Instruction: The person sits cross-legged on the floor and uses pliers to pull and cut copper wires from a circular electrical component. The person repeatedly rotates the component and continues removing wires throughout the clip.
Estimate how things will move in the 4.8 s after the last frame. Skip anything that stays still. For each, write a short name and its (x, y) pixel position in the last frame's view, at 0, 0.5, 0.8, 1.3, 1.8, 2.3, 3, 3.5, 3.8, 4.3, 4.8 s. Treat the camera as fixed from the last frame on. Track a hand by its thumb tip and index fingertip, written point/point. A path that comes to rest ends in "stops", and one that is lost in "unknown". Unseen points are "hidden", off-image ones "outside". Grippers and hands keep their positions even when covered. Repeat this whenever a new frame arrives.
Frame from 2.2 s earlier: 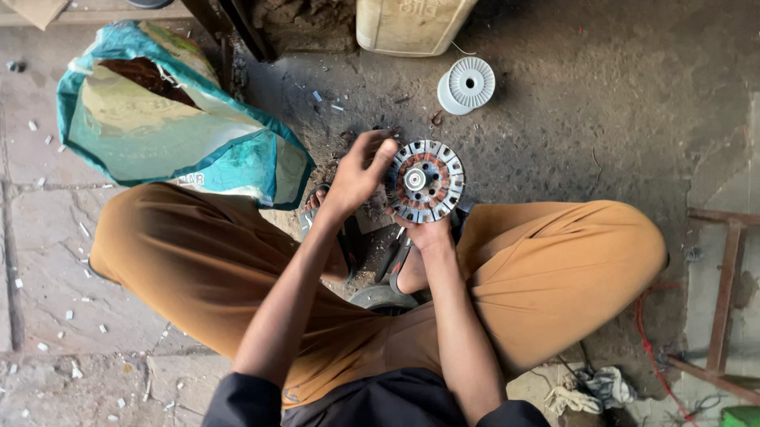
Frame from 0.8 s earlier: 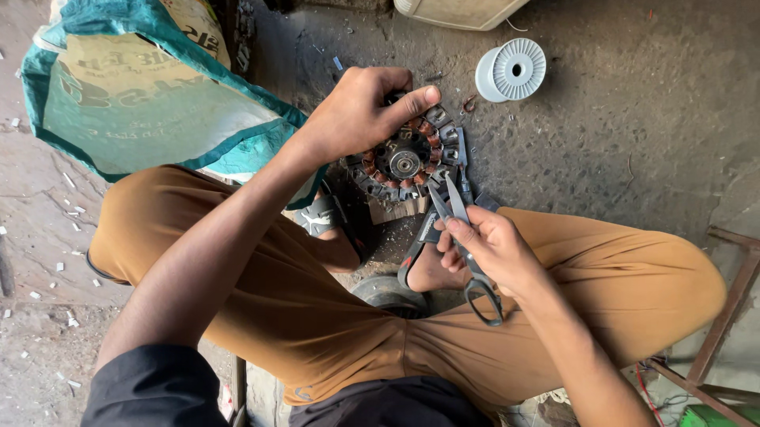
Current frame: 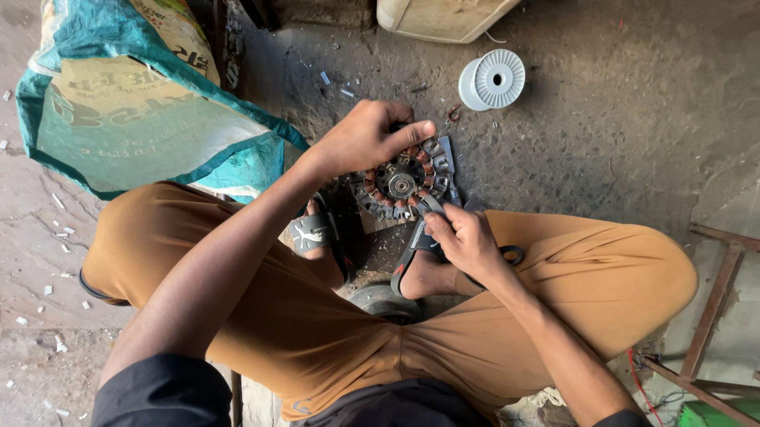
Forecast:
round motor stator with copper coils: (400, 176) (410, 171) (411, 171) (425, 156) (410, 167) (421, 160) (393, 119) (416, 129) (418, 140) (438, 143) (442, 138)
black-handled scissors: (457, 228) (457, 219) (462, 217) (467, 212) (469, 211) (472, 216) (456, 228) (448, 225) (455, 229) (455, 228) (443, 217)
left hand: (432, 128)/(400, 140) (448, 144)/(412, 140) (439, 133)/(402, 135) (441, 135)/(403, 136) (436, 130)/(403, 130) (444, 118)/(409, 118) (387, 59)/(364, 84) (415, 76)/(396, 95) (430, 87)/(395, 105) (444, 94)/(411, 107) (445, 88)/(410, 99)
right hand: (430, 216)/(433, 221) (424, 201)/(430, 209) (428, 203)/(432, 206) (424, 188)/(434, 198) (428, 202)/(440, 207) (425, 183)/(441, 199) (445, 201)/(436, 210) (431, 198)/(422, 212) (434, 201)/(433, 215) (432, 186)/(425, 196) (435, 177)/(423, 194)

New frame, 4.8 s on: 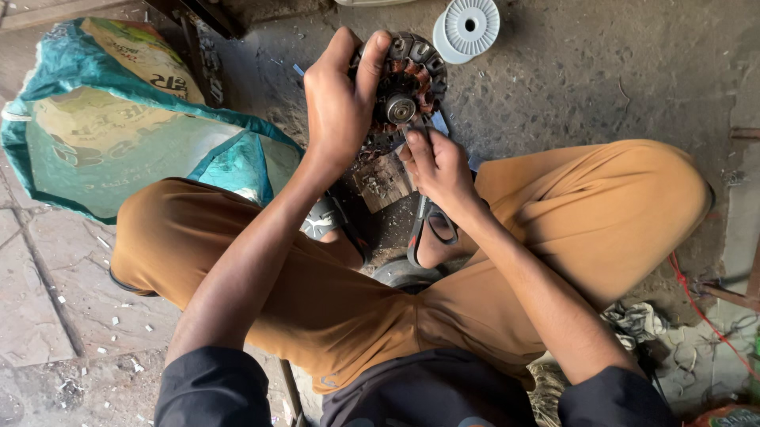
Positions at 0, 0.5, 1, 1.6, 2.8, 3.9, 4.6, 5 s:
round motor stator with copper coils: (398, 95) (398, 92) (385, 96) (419, 98) (380, 65) (394, 98) (389, 106) (394, 95)
black-handled scissors: (430, 178) (434, 177) (426, 176) (428, 192) (417, 192) (436, 182) stops
left hand: (382, 41)/(355, 64) (378, 27)/(363, 60) (355, 35)/(345, 72) (419, 79)/(387, 78) (327, 24)/(347, 56) (390, 42)/(377, 58) (393, 92)/(382, 73) (400, 89)/(382, 30)
right hand: (410, 138)/(406, 159) (415, 139)/(411, 160) (409, 153)/(404, 163) (402, 136)/(404, 160) (402, 158)/(392, 169) (405, 154)/(410, 166) (407, 161)/(413, 170) (409, 148)/(410, 159)

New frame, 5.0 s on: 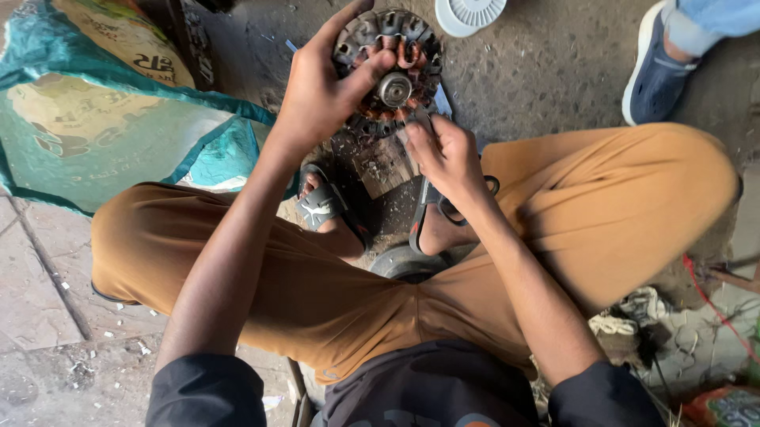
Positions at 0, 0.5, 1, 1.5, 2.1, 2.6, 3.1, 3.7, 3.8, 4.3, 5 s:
round motor stator with copper coils: (388, 74) (392, 68) (358, 54) (368, 59) (379, 63) (388, 70) (391, 63) (346, 79) (346, 80) (387, 99) (409, 150)
black-handled scissors: (442, 164) (437, 155) (400, 202) (398, 190) (399, 173) (398, 168) (399, 166) (416, 191) (407, 193) (438, 145) (485, 132)
left hand: (394, 67)/outside (384, 64)/outside (346, 32)/outside (357, 41)/outside (371, 53)/(345, 2) (383, 61)/(359, 4) (386, 71)/(351, 5) (338, 56)/(316, 31) (336, 62)/(319, 48) (348, 81)/(335, 30) (408, 97)/(423, 113)
right hand: (407, 130)/(409, 142) (407, 123)/(409, 135) (393, 157)/(390, 158) (384, 152)/(373, 160) (385, 138)/(378, 149) (386, 137)/(380, 149) (388, 135)/(379, 140) (419, 128)/(413, 138) (407, 128)/(404, 131) (425, 114)/(438, 88) (437, 111)/(426, 104)

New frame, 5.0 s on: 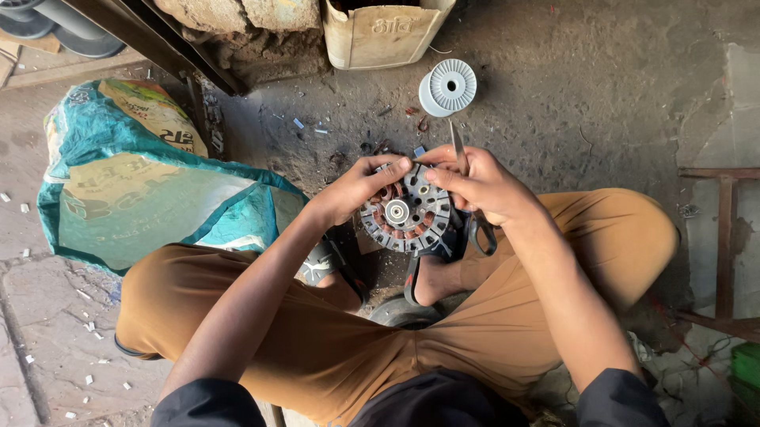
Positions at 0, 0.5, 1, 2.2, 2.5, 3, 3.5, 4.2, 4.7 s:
round motor stator with copper coils: (405, 205) (375, 169) (381, 177) (372, 170) (374, 158) (366, 157) (360, 142) (357, 140) (366, 155)
black-handled scissors: (470, 190) (451, 254) (461, 233) (439, 200) (451, 193) (440, 212) (410, 250) (413, 232) (410, 236)
left hand: (404, 162)/(415, 175) (367, 127)/(379, 140) (381, 135)/(387, 138) (361, 123)/(370, 141) (359, 113)/(359, 127) (349, 115)/(357, 130) (336, 97)/(348, 109) (321, 97)/(337, 110) (340, 109)/(354, 124)
right hand: (429, 173)/(419, 167) (437, 227)/(426, 235) (424, 216)/(424, 226) (415, 172)/(412, 176) (418, 161)/(427, 150) (410, 185)/(426, 174) (403, 223)/(400, 225) (400, 203)/(391, 206) (393, 211)/(386, 204)

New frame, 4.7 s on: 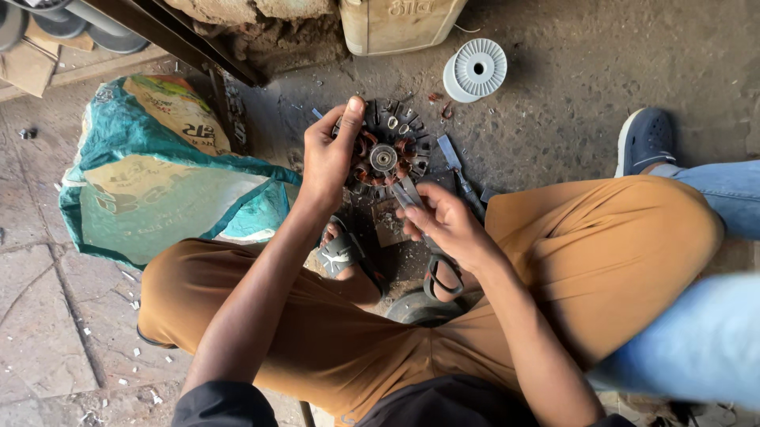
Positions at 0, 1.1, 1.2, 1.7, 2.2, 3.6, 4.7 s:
round motor stator with copper coils: (382, 149) (375, 136) (378, 138) (388, 150) (382, 137) (385, 139) (380, 172)
black-handled scissors: (426, 235) (419, 228) (420, 229) (426, 224) (418, 228) (406, 243) (401, 249)
left hand: (356, 102)/(372, 116) (347, 94)/(359, 101) (352, 96)/(361, 101) (368, 111)/(374, 119) (341, 98)/(357, 109) (331, 116)/(353, 131) (330, 157)/(354, 164)
right hand: (409, 208)/(403, 201) (409, 211)/(397, 220) (407, 209)/(398, 219) (401, 196)/(398, 212) (404, 199)/(398, 217) (392, 203)/(385, 220) (388, 211)/(381, 220)

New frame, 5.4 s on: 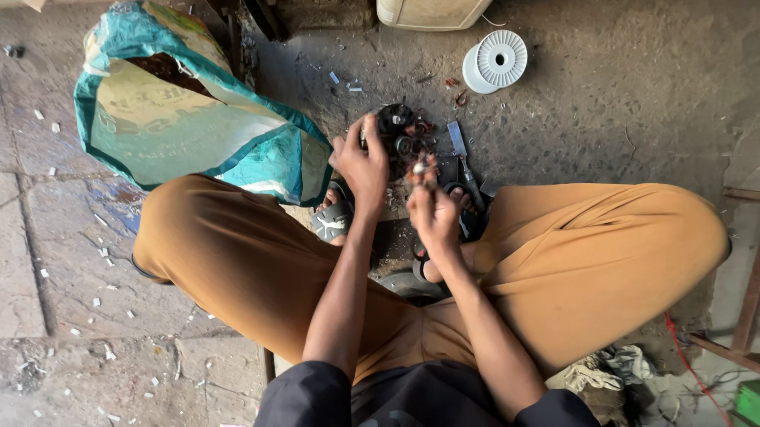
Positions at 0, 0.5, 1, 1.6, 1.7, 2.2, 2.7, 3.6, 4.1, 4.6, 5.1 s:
round motor stator with copper coils: (389, 138) (378, 141) (377, 143) (398, 161) (400, 160) (388, 155) (401, 157) (413, 182) (417, 181) stops
black-handled scissors: (425, 216) (436, 220) (440, 206) (433, 183) (433, 182) (463, 195) (432, 193) (436, 203) (438, 195) stops
left hand: (364, 123)/(359, 123) (356, 117)/(350, 126) (367, 119)/(357, 126) (382, 125)/(375, 133) (383, 124)/(375, 132) (365, 122)/(352, 130) (381, 123)/(379, 132) (403, 190)/(409, 170) (408, 191)/(406, 169) (410, 153)/(413, 140) (416, 185)/(422, 173)
right hand: (421, 189)/(411, 193) (415, 187)/(430, 186) (431, 168)/(433, 164) (411, 169)/(422, 146) (413, 170)/(425, 151) (444, 169)/(452, 166) (409, 169)/(413, 157) (415, 172)/(429, 177) (419, 166)/(424, 166) (425, 172)/(439, 174) (427, 174)/(438, 176)

